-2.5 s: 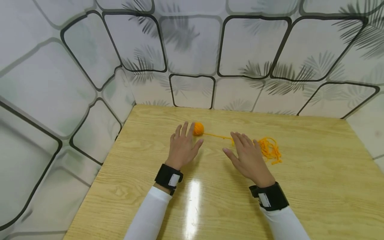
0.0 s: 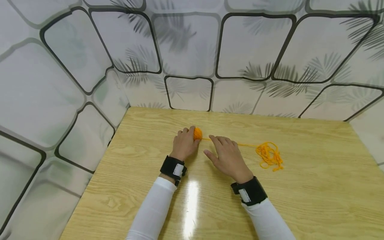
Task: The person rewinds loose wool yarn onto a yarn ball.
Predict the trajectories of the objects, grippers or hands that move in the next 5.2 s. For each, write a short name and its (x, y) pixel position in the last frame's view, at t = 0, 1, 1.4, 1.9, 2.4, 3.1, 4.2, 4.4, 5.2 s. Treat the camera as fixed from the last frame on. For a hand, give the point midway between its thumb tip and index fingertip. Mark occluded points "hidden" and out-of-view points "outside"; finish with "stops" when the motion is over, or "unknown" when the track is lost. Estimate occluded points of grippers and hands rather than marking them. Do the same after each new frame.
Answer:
orange yarn ball: (196, 134) (210, 142) (211, 144) (215, 146) (216, 146) (216, 147) (202, 146) (200, 142) (197, 131)
loose orange yarn: (269, 155) (269, 155) (269, 155) (269, 155) (269, 155) (269, 155) (269, 158) (268, 158) (262, 163)
left hand: (197, 133) (210, 142) (212, 145) (214, 146) (214, 139) (217, 143) (203, 139) (200, 136) (200, 127)
right hand: (207, 143) (212, 140) (211, 143) (214, 146) (216, 147) (214, 144) (224, 144) (223, 145) (215, 159)

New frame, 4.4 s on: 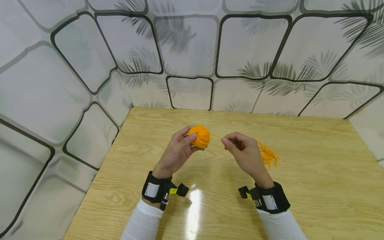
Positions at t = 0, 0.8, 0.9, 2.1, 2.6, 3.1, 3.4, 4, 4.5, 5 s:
orange yarn ball: (199, 137) (197, 128) (199, 128) (202, 132) (203, 131) (207, 135) (210, 139) (215, 145) (217, 146) (219, 145)
loose orange yarn: (267, 154) (261, 159) (259, 159) (258, 161) (257, 162) (249, 165) (243, 167) stops
left hand: (200, 132) (200, 125) (202, 125) (208, 130) (206, 129) (210, 134) (213, 137) (215, 143) (216, 144) (219, 149)
right hand: (223, 142) (214, 155) (214, 156) (212, 160) (212, 161) (219, 152) (224, 140) (224, 133) (221, 132) (218, 133)

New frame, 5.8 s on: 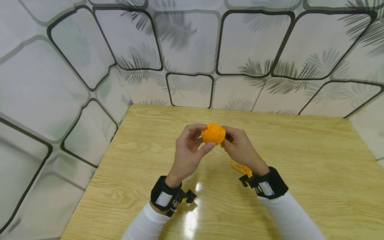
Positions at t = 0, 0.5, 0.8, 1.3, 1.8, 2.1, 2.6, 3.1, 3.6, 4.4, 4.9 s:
orange yarn ball: (213, 134) (206, 128) (204, 127) (200, 127) (204, 133) (207, 138) (216, 150) (221, 157) (221, 156) (216, 141) (212, 135)
loose orange yarn: (242, 168) (255, 160) (254, 160) (252, 162) (233, 184) (237, 182) (240, 179) (239, 176) (235, 177) (237, 177) (234, 184)
left hand: (210, 135) (204, 130) (204, 129) (203, 129) (207, 136) (211, 141) (219, 152) (222, 157) (221, 157) (214, 145) (213, 136)
right hand: (214, 136) (209, 146) (210, 151) (214, 159) (218, 161) (222, 155) (228, 136) (226, 124) (221, 126) (217, 141) (214, 154)

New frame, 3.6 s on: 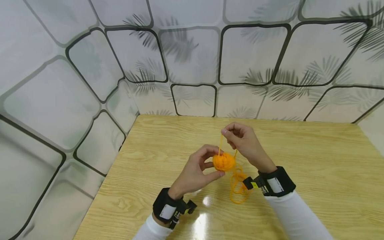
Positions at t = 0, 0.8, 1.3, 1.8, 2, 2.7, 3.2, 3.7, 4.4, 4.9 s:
orange yarn ball: (224, 162) (219, 148) (215, 142) (216, 147) (219, 152) (219, 155) (222, 161) (227, 165) (222, 154) (216, 146)
loose orange yarn: (239, 183) (241, 183) (238, 189) (238, 184) (239, 183) (238, 179) (240, 173) (240, 177) (233, 176) (233, 180)
left hand: (223, 163) (217, 151) (216, 142) (220, 150) (224, 154) (221, 155) (224, 162) (227, 168) (222, 155) (217, 145)
right hand: (223, 133) (221, 147) (217, 160) (223, 156) (225, 152) (232, 140) (236, 127) (232, 128) (223, 143) (219, 157)

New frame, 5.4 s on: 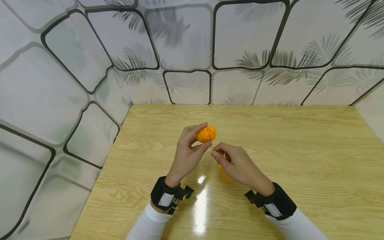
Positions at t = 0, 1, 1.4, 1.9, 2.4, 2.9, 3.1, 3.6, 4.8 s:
orange yarn ball: (206, 134) (211, 143) (215, 145) (217, 147) (224, 149) (216, 134) (214, 131) (211, 128) (217, 142)
loose orange yarn: (224, 173) (232, 172) (236, 167) (237, 165) (236, 166) (234, 165) (235, 168) (231, 166) (239, 162)
left hand: (209, 133) (216, 143) (219, 146) (219, 147) (223, 150) (215, 136) (214, 132) (212, 128) (221, 143)
right hand: (212, 156) (216, 151) (224, 134) (227, 122) (224, 121) (218, 136) (215, 140) (212, 146) (232, 119)

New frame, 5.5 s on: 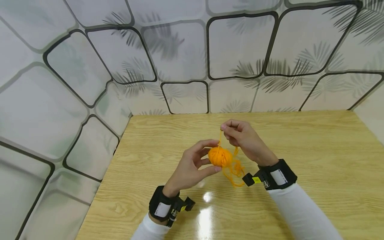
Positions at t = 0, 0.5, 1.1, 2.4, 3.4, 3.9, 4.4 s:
orange yarn ball: (220, 157) (210, 141) (204, 138) (214, 154) (219, 163) (206, 144) (202, 140)
loose orange yarn: (236, 171) (234, 172) (231, 180) (233, 176) (230, 175) (229, 175) (226, 178)
left hand: (219, 154) (210, 141) (207, 137) (219, 155) (218, 162) (206, 143) (204, 139)
right hand: (222, 130) (213, 145) (210, 158) (217, 138) (214, 129) (208, 146) (208, 160)

